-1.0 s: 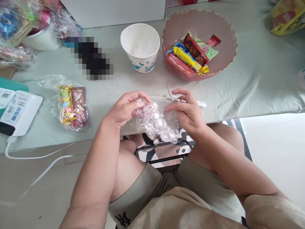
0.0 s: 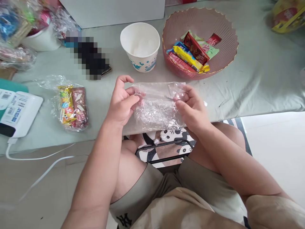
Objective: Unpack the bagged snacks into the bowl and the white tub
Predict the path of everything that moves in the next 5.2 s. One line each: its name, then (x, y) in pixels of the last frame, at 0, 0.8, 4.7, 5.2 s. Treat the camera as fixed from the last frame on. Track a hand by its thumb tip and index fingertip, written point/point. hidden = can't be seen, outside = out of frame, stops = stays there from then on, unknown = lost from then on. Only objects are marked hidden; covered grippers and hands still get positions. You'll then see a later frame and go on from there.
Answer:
crumpled clear plastic wrap: (159, 107) (165, 111) hidden hidden
clear plastic snack wrapping: (67, 101) (67, 101) (142, 109) (158, 114)
bunch of yellow and brown snack bars: (73, 107) (73, 107) (141, 110) (157, 113)
left hand: (143, 99)/(132, 84) (144, 99)/(145, 104) (154, 105)/(159, 93) (168, 102)/(159, 85)
right hand: (172, 103)/(176, 91) (183, 102)/(177, 107) (163, 106)/(162, 77) (168, 97)/(155, 95)

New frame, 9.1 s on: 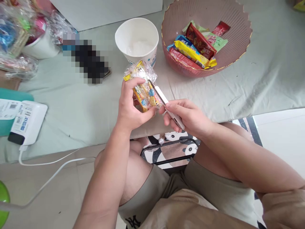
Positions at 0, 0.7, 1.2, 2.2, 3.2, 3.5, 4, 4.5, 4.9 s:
clear plastic snack wrapping: hidden (111, 78) (143, 100) (158, 107) (152, 90) (152, 90) (153, 92) (158, 94) (149, 98)
bunch of yellow and brown snack bars: hidden (107, 78) (141, 94) (157, 102) (149, 94) (148, 93) (146, 95) (154, 93) (148, 93)
white utility knife: (166, 104) (159, 113) (178, 94) hidden (174, 94) stops
right hand: (159, 107)/(160, 115) (158, 116)/(159, 124) (175, 98)/(172, 93) (163, 106)/(169, 92) (168, 99)/(172, 103) (172, 94)/(177, 96) (178, 88)/(181, 87) (179, 96)/(175, 83) (174, 92)/(177, 98)

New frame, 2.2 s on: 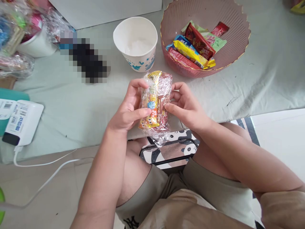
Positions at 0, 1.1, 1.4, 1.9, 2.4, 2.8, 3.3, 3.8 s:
clear plastic snack wrapping: (156, 107) (151, 90) (150, 90) (151, 92) (156, 95) (148, 98) (147, 96) (145, 102)
bunch of yellow and brown snack bars: (155, 102) (147, 94) (146, 94) (144, 95) (152, 93) (186, 42) stops
left hand: (153, 116)/(146, 89) (154, 95)/(130, 70) (148, 89)/(129, 70) (137, 83)/(126, 73) (147, 90)/(139, 91) (120, 90)/(120, 93) (115, 92)/(115, 95) (107, 105)/(107, 103)
right hand: (161, 106)/(168, 93) (167, 99)/(170, 104) (171, 94)/(175, 97) (177, 88)/(180, 88) (177, 96)/(173, 83) (172, 93)/(176, 98) (156, 123)/(150, 114) (171, 116)/(168, 118)

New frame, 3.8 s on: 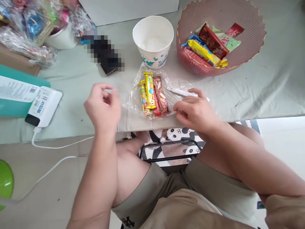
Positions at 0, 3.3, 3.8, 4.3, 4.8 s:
clear plastic snack wrapping: (155, 95) (133, 107) (137, 111) (134, 105) (155, 102)
left hand: (120, 95)/(120, 93) (105, 75)/(107, 96) (105, 76)/(108, 100) (100, 70)/(100, 90) (88, 71)/(131, 89)

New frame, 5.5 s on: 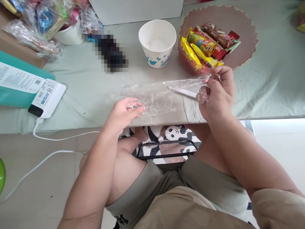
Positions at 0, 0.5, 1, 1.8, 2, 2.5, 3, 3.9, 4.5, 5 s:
clear plastic snack wrapping: (162, 97) (166, 101) (176, 101) (160, 104) (165, 110) (159, 108) (164, 109) (169, 104) (138, 91) (140, 96)
left hand: (144, 105)/(139, 101) (139, 99)/(138, 104) (152, 99)/(148, 99) (147, 83)/(138, 82) (168, 100)/(159, 100) (135, 67)/(138, 89) (169, 99)/(157, 104) (160, 110)/(154, 109) (110, 70)/(110, 79) (119, 79)/(115, 89)

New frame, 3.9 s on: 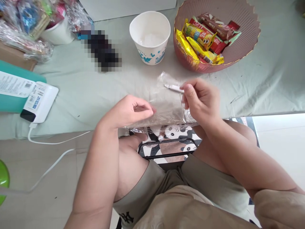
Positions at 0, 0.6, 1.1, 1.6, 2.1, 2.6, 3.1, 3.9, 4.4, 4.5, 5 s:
clear plastic snack wrapping: (164, 105) (132, 92) (135, 97) (135, 98) (130, 89) (122, 90) (110, 79) (103, 83) (102, 91) (103, 93) (97, 83)
left hand: (155, 111)/(150, 110) (98, 70)/(101, 80) (111, 80)/(108, 90) (87, 80)/(89, 85) (73, 75)/(82, 80) (57, 75)/(70, 79) (52, 71)/(64, 82) (52, 63)/(67, 74) (29, 62)/(61, 70) (28, 60)/(65, 68) (6, 60)/(53, 70)
right hand: (186, 83)/(182, 91) (164, 107)/(171, 78) (157, 112)/(144, 107) (176, 100)/(170, 83) (167, 96)/(165, 99) (163, 103)/(161, 101) (164, 115)/(163, 95) (157, 100)/(162, 99) (144, 123)/(148, 120) (145, 127)/(149, 119) (171, 126)/(168, 120)

